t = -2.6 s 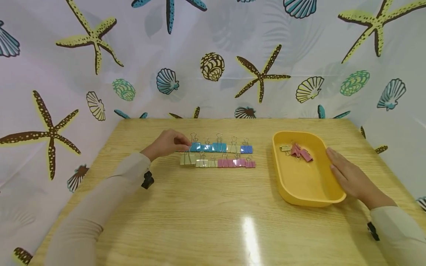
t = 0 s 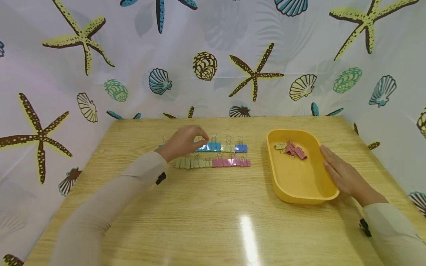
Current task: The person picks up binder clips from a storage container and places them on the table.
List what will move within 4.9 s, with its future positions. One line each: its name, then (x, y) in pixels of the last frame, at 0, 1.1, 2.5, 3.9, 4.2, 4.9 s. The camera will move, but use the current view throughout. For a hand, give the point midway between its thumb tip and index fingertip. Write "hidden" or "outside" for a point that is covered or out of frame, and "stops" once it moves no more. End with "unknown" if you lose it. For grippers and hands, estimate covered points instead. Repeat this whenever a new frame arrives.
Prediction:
pink binder clip: (300, 153) (300, 153) hidden (260, 149) (235, 151) (171, 156)
left hand: (210, 142) (298, 131) unknown

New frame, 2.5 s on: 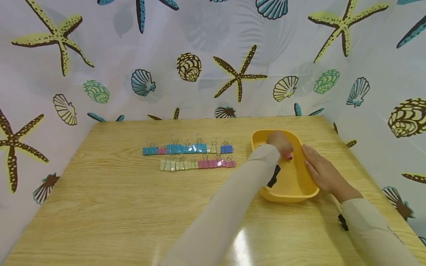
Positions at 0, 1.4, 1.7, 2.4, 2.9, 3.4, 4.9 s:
pink binder clip: hidden (244, 150) (220, 152) (155, 158) (151, 168) (153, 167) hidden

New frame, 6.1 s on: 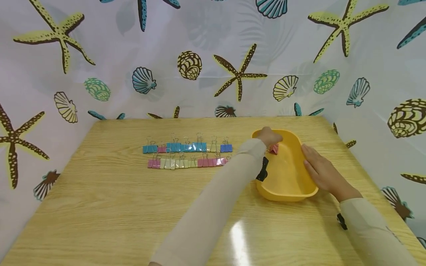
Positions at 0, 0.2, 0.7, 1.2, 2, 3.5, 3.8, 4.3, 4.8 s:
pink binder clip: (274, 149) (275, 149) (288, 150) (291, 148) (284, 147) (148, 145) (133, 160) (138, 162) (139, 162)
left hand: (274, 137) (275, 138) (284, 144) (284, 140) (281, 134) (152, 131) (141, 145) (145, 149) (145, 149)

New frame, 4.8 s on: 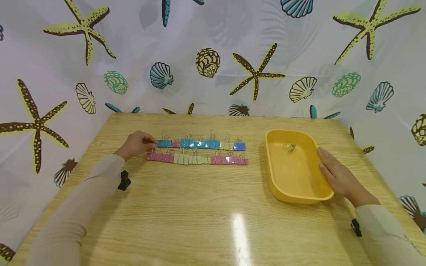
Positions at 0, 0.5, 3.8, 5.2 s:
small pale yellow binder clip: (291, 147) (291, 147) hidden (203, 135)

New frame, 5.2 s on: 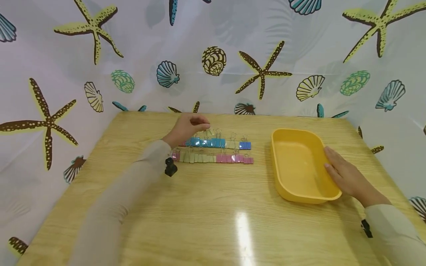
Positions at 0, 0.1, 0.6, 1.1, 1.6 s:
small pale yellow binder clip: (209, 134) (195, 134) (146, 152) stops
left hand: (211, 126) (198, 126) (154, 143) (156, 147) (155, 148)

